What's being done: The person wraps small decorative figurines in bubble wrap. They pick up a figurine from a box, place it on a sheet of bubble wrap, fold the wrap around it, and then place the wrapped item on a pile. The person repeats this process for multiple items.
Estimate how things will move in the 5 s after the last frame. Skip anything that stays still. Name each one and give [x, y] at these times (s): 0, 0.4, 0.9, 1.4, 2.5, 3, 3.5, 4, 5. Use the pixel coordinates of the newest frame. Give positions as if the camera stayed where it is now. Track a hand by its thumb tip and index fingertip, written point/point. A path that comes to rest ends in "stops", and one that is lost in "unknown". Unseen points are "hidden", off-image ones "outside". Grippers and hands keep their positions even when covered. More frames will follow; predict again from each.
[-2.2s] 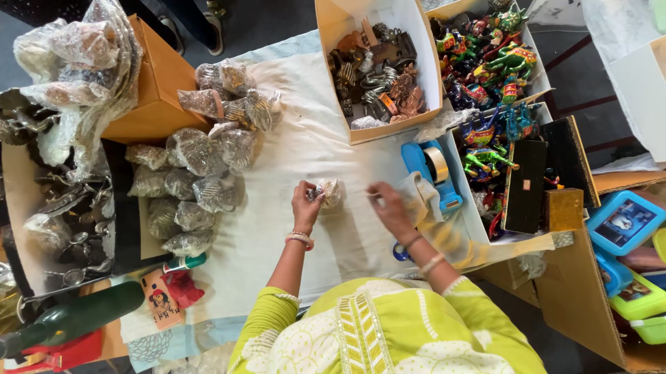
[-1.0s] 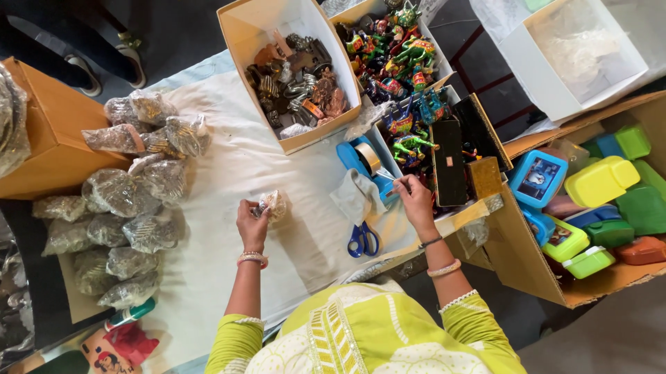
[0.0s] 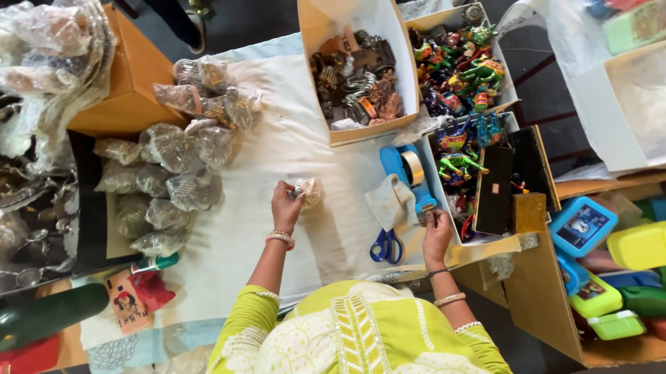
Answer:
strip of clear tape: [425, 203] [426, 203] [429, 217] [376, 221] [308, 188] hidden hidden hidden hidden
right hand: [427, 211]/[428, 213] [429, 212]/[430, 213] [430, 214]/[430, 217] [371, 222]/[374, 220] [310, 194]/[312, 185] [310, 193]/[311, 184] [313, 198]/[310, 183] [318, 200]/[310, 186] [310, 200]/[308, 195]

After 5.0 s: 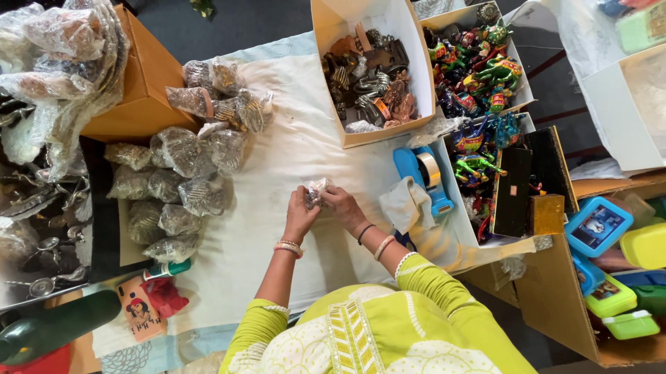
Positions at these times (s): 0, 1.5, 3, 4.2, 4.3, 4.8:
right hand: [324, 202]/[322, 198] [445, 198]/[449, 196] [437, 249]/[441, 248] [321, 200]/[325, 193] [320, 199]/[326, 190] [326, 204]/[330, 189]

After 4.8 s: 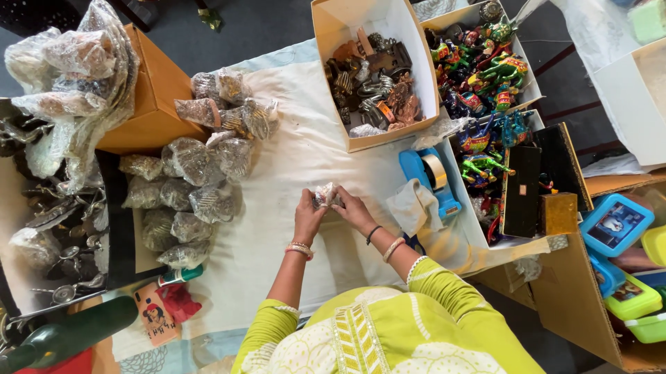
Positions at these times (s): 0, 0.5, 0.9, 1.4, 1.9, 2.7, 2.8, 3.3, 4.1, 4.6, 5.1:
small plastic-wrapped figurine: [325, 194] [325, 196] [330, 196] [340, 195] [341, 205] [273, 217] [255, 213] [176, 200] [171, 191] [172, 189] [155, 191]
left hand: [326, 205]/[314, 197] [329, 206]/[316, 198] [325, 202]/[316, 197] [322, 205]/[322, 199] [338, 208]/[332, 194] [272, 217]/[264, 211] [253, 214]/[242, 210] [184, 190]/[166, 199] [180, 189]/[158, 201] [195, 192]/[157, 196] [246, 249]/[229, 242]
right hand: [333, 206]/[336, 192] [333, 207]/[334, 190] [338, 210]/[340, 194] [342, 209]/[339, 187] [356, 194]/[344, 196] [369, 206]/[369, 186] stops

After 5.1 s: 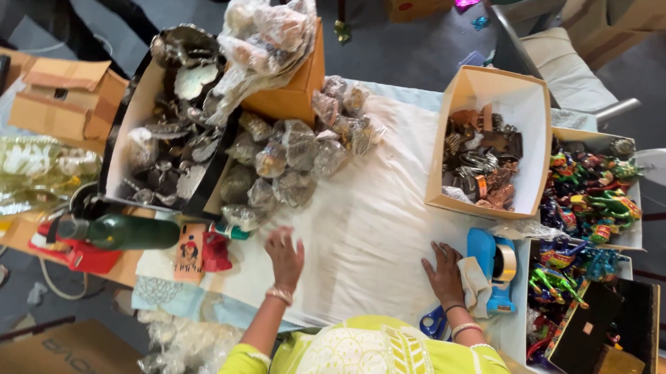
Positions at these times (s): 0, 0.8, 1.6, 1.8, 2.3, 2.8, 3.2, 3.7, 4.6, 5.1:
clear plastic wrapping sheet: hidden hidden hidden hidden hidden hidden [210, 349] [284, 288] [355, 268] [357, 259]
left hand: [300, 242]/[292, 228] [261, 320]/[253, 318] [251, 299]/[243, 291] [257, 294]/[253, 288] [222, 310]/[229, 294] [214, 324]/[213, 325] [203, 349]/[202, 349] [271, 313]/[270, 310] [344, 256]/[338, 245] [342, 244]/[338, 249]
right hand: [423, 261]/[432, 243] [424, 247]/[431, 229] [432, 243]/[439, 223] [433, 243]/[439, 223] [438, 242]/[444, 222] [437, 239]/[443, 220] [393, 249]/[389, 239] [297, 282]/[290, 273] [372, 251]/[371, 249] [383, 242]/[382, 248]

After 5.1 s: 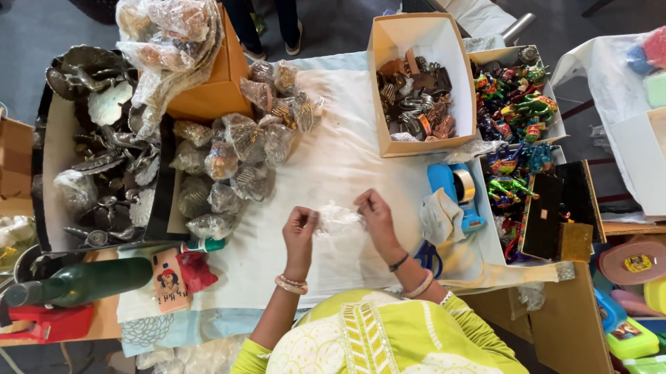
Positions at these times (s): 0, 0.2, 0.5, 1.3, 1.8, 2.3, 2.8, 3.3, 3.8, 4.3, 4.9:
clear plastic wrapping sheet: [338, 223] [332, 216] [336, 219] [371, 232] [371, 235] [361, 226] [362, 238] [368, 223] [372, 213] [370, 226] [371, 227]
left hand: [320, 214]/[317, 220] [313, 211]/[313, 217] [340, 222]/[335, 215] [370, 212]/[374, 214] [361, 202]/[363, 212] [346, 203]/[351, 210] [356, 219]/[360, 218] [355, 217]/[360, 216] [355, 210]/[360, 209] [358, 211]/[362, 216] [361, 216]/[358, 214]
right hand: [357, 200]/[358, 206] [351, 204]/[357, 197] [344, 219]/[343, 205] [390, 197]/[381, 196] [385, 203]/[388, 203] [388, 205]/[395, 199] [374, 211]/[375, 209] [383, 208]/[375, 195] [389, 209]/[397, 195] [386, 204]/[386, 201] [373, 220]/[378, 201]

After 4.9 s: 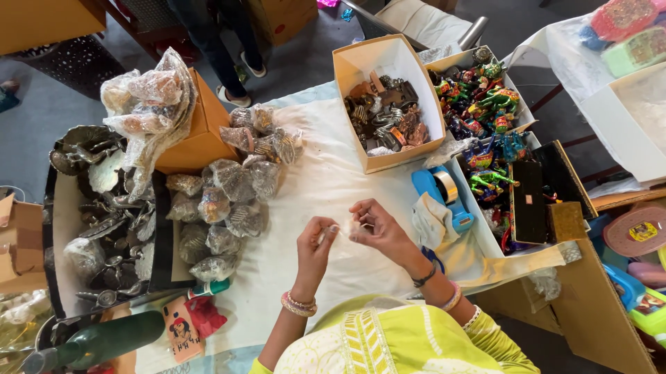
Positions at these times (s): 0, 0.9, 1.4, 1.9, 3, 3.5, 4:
clear plastic wrapping sheet: [351, 239] [339, 220] [333, 225] [336, 237] [332, 252] [342, 251] [337, 261]
left hand: [339, 230]/[336, 229] [317, 229]/[312, 216] [297, 226]/[293, 220] [334, 228]/[328, 229] [336, 231]/[335, 232] [340, 242]/[344, 236] [343, 241]/[340, 239]
right hand: [353, 232]/[353, 213] [368, 209]/[370, 196] [368, 206]/[372, 198] [364, 205]/[363, 198] [342, 231]/[344, 224] [366, 213]/[364, 214] [346, 234]/[348, 229]

